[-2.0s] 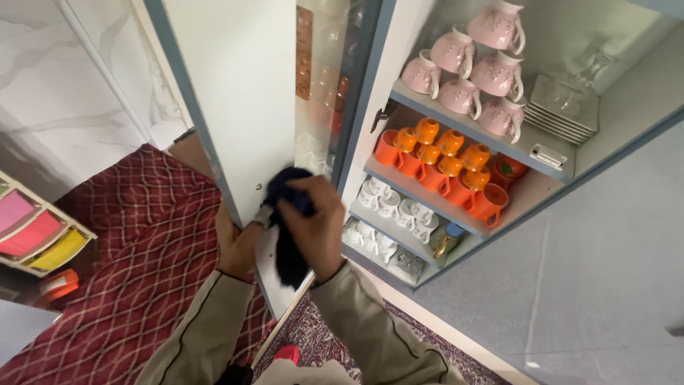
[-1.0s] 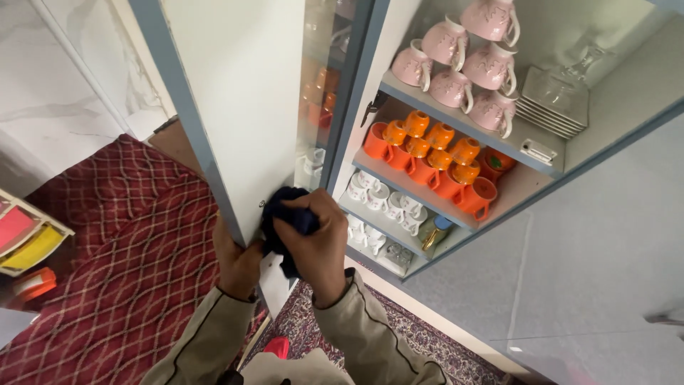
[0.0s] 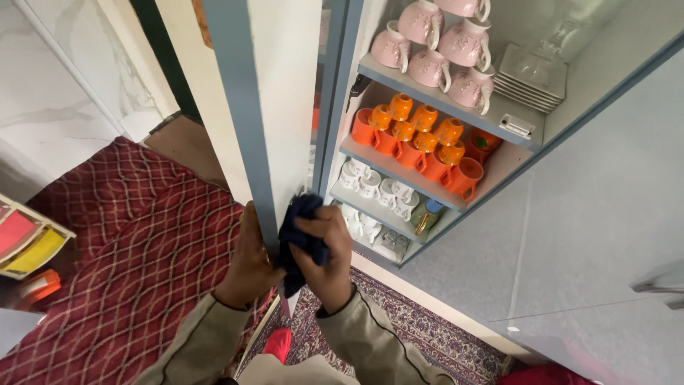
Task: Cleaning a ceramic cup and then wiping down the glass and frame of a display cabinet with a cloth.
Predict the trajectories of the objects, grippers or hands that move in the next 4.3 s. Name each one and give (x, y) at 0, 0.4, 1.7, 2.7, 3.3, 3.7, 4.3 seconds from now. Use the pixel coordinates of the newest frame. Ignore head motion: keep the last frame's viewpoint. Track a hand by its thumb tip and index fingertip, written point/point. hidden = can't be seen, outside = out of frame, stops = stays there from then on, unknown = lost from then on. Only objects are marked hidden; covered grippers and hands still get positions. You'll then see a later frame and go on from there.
dark blue cloth: (300, 237) (292, 260) (293, 248) (274, 249) (276, 240) (285, 238) (291, 237)
grey cabinet door with glass panel: (283, 128) (270, 132) (275, 143) (280, 149) (273, 150) (278, 152) (286, 149)
left hand: (287, 248)/(278, 209) (265, 248)/(255, 186) (253, 221)/(253, 177) (261, 219)/(263, 181) (248, 223)/(267, 187) (272, 233)/(269, 190) (273, 233)/(273, 193)
right hand: (291, 238)/(297, 219) (289, 249)/(296, 234) (276, 237)/(287, 227) (254, 258)/(278, 229) (248, 259)/(282, 225) (252, 259)/(286, 226) (255, 259)/(293, 226)

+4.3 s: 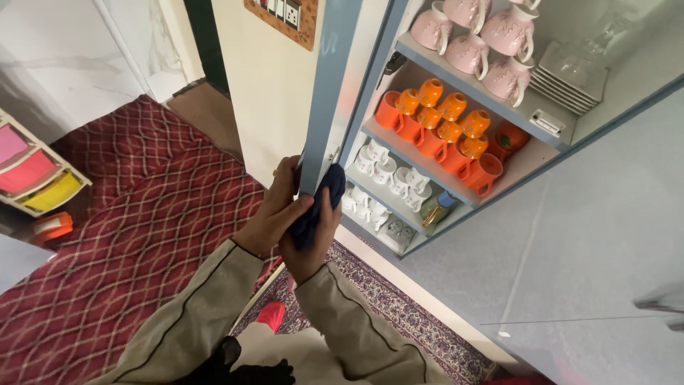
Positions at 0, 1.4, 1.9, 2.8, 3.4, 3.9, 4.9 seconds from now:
dark blue cloth: (318, 205) (304, 220) (306, 231) (318, 227) (310, 226) (300, 229) (323, 184)
grey cabinet door with glass panel: (333, 112) (337, 109) (337, 109) (345, 103) (339, 102) (334, 102) (325, 94)
left hand: (311, 192)/(313, 155) (310, 192)/(316, 161) (311, 190)/(318, 165) (306, 177)/(324, 163) (298, 177)/(319, 164) (293, 175)/(312, 160) (279, 170)/(305, 163)
right hand: (280, 222)/(323, 194) (290, 231)/(317, 202) (294, 242)/(317, 210) (306, 237)/(331, 198) (315, 226)/(326, 189) (311, 187)/(329, 158) (327, 178)/(345, 125)

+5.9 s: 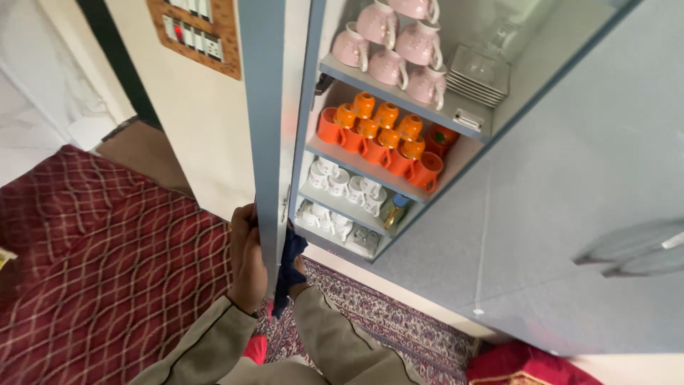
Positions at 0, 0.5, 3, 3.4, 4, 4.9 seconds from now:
dark blue cloth: (289, 267) (369, 309) hidden hidden (453, 301) (440, 289)
grey cabinet door with glass panel: (275, 139) (392, 147) (426, 107) stops
left hand: (259, 230)/(274, 215) (375, 254)/(380, 230) (501, 175)/(495, 180) (444, 252)/(453, 233) (456, 263)/(472, 260) (424, 285)/(426, 287)
right hand: (312, 245)/(314, 235) (387, 300)/(380, 301) unknown

